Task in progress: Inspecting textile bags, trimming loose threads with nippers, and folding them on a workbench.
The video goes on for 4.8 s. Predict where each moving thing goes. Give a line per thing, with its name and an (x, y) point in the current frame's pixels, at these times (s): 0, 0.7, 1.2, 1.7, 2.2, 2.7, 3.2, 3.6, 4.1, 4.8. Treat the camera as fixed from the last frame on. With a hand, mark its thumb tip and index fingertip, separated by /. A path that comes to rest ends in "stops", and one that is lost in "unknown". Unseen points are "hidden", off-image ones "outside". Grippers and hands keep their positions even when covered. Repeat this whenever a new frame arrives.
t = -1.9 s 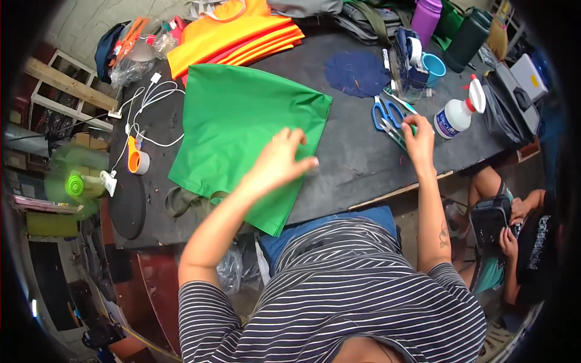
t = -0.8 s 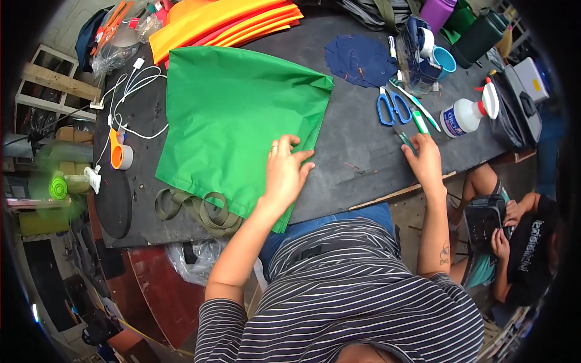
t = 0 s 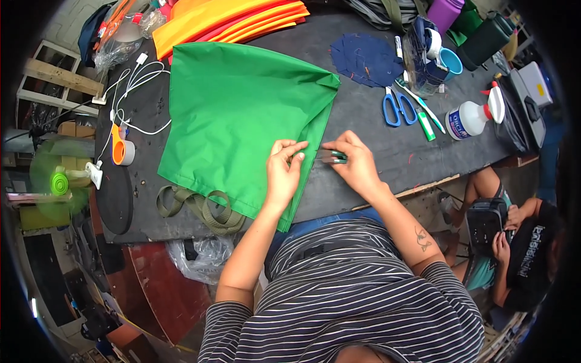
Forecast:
green tote bag with olive handles: (242, 127) (243, 127) (243, 125) (242, 124) (231, 117) (213, 108) (193, 97) (188, 95) (184, 94) (176, 93)
green thread nippers: (333, 157) (333, 155) (332, 161) (339, 148) (307, 133) (317, 71) (234, 116) (243, 104) (233, 118) (265, 171)
left hand: (301, 155)/(305, 143) (312, 159)/(313, 156) (311, 159)/(310, 157) (311, 161)/(307, 157) (277, 160)/(273, 141) (248, 167)/(243, 137) (224, 151)/(221, 130) (223, 146)/(220, 126) (219, 142)/(217, 123) (198, 140)/(200, 119)
right hand: (334, 159)/(329, 147) (334, 159)/(336, 150) (333, 169)/(337, 156) (337, 155)/(345, 143) (303, 142)/(295, 127) (302, 78)/(313, 68) (228, 131)/(246, 93) (243, 132)/(252, 89) (251, 120)/(250, 106) (258, 179)/(234, 160)

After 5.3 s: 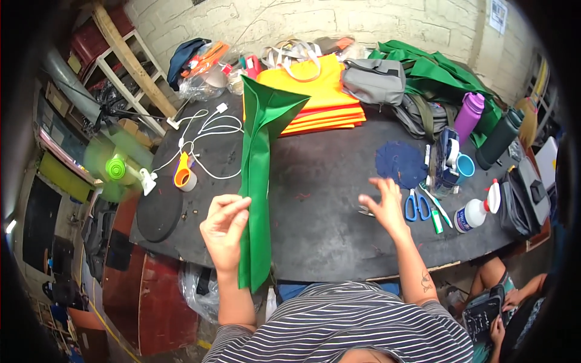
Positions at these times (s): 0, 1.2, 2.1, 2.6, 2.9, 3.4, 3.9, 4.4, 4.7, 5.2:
green tote bag with olive handles: (258, 163) (251, 85) (278, 182) (290, 172) (347, 108) (328, 73) (285, 120) (271, 114) (309, 189) (313, 197)
green thread nippers: (367, 211) (367, 211) (367, 211) (367, 211) (367, 211) (367, 211) (367, 211) (367, 211) (384, 215) (407, 219)
left hand: (248, 213)/(248, 200) (155, 11)/(164, 14) (298, 228)/(246, 208) (242, 140)/(248, 102) (199, 143)/(192, 128) (203, 104)/(208, 107) (121, 92)/(131, 77) (101, 219)/(65, 194) (245, 269)/(223, 236) (250, 258)/(235, 234)
right hand: (363, 199)/(372, 181) (345, 209)/(332, 195) (364, 197)/(355, 157) (308, 162)/(322, 154) outside/(364, 8) outside (402, 15)/(396, 3) (489, 112)/(504, 116) (397, 224)/(397, 212) (410, 226)/(416, 219)

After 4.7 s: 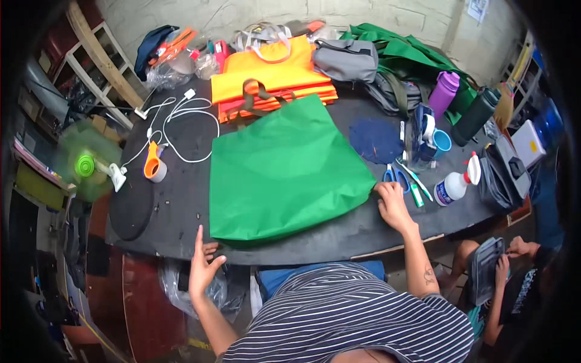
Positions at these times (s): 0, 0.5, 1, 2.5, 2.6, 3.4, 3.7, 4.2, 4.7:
green tote bag with olive handles: (283, 172) (287, 181) (291, 191) (300, 204) stops
green thread nippers: (369, 194) (386, 196) hidden (385, 186) stops
white and teal toothbrush: (416, 179) (416, 179) (416, 179) (416, 179) (416, 179) (416, 179) (407, 170) (422, 175) (290, 184)
left hand: (225, 260)/(199, 227) (229, 248)/(211, 224) (219, 249)/(214, 243) (240, 249)/(233, 257) (251, 244)/(241, 245) (311, 240)/(301, 215) (336, 240)/(334, 212) (343, 239)/(340, 213) (340, 237)/(339, 215)
right hand: (377, 201)/(376, 190) (390, 204)/(395, 196) (375, 196)/(380, 193) (379, 213)/(386, 201) (377, 213)/(385, 195) (345, 229)/(349, 206) (411, 183)/(412, 179) (434, 186)/(434, 181) (305, 206)/(296, 187)

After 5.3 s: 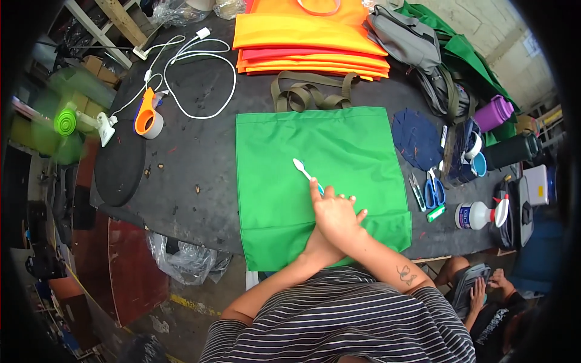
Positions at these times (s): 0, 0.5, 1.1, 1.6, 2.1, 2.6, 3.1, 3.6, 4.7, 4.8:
green tote bag with olive handles: (318, 181) (318, 181) (318, 181) (318, 181) (333, 181) (332, 177) (322, 180) (318, 182) (359, 179) (342, 180)
white and teal toothbrush: (311, 180) (318, 179) (373, 139) (407, 169) stops
left hand: (357, 233)/(365, 210) (359, 231)/(366, 208) (357, 234)/(357, 203) (320, 93)/(322, 81) (342, 33)/(332, 41) (298, 21)/(300, 18) (296, 20)/(304, 8) (280, 80)/(272, 73) (358, 0)/(372, 4) (354, 16)/(350, 20)
right hand: (323, 203)/(316, 178) (330, 202)/(322, 178) (386, 169)/(380, 148) (319, 192)/(327, 164) unknown

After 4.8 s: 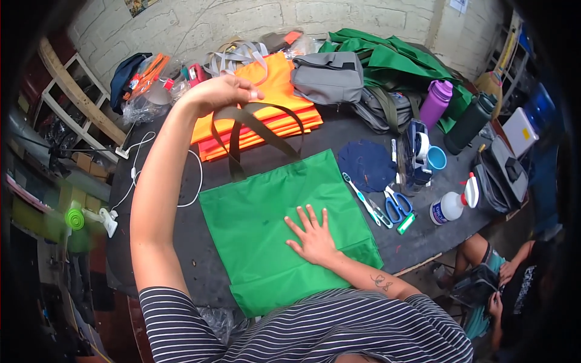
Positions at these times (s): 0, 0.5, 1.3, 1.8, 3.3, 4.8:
green tote bag with olive handles: (286, 231) (287, 231) (289, 232) (292, 234) (294, 238) outside
left hand: (258, 97)/(260, 98) (228, 79)/(224, 70) (237, 121)/(242, 112) (283, 240)/(295, 206) (245, 284)/(229, 287) (79, 56)/(89, 46)

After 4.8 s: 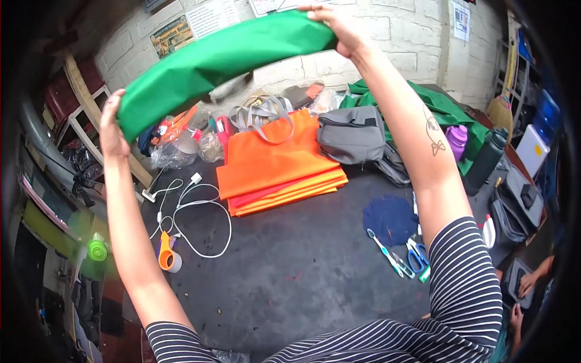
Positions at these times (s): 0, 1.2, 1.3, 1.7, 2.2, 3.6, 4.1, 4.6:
green tote bag with olive handles: (222, 59) (276, 151) stops
green thread nippers: (403, 266) (403, 266) (403, 266) (403, 266) (403, 266) (403, 266) (404, 263) (417, 249)
green lighter: (425, 275) (425, 275) (425, 275) (425, 275) (425, 275) (426, 270) (433, 262) hidden
green tote bag with olive handles: hidden (421, 112) (421, 112) (423, 115) (392, 40) (285, 244) (304, 235) (302, 238)
right hand: (306, 15)/(294, 8) (417, 109)/(421, 94) (426, 106)/(425, 92) (426, 114)/(426, 108) (363, 6)/outside (425, 264)/(426, 260) (404, 270)/(407, 260) (427, 251)/(426, 246)

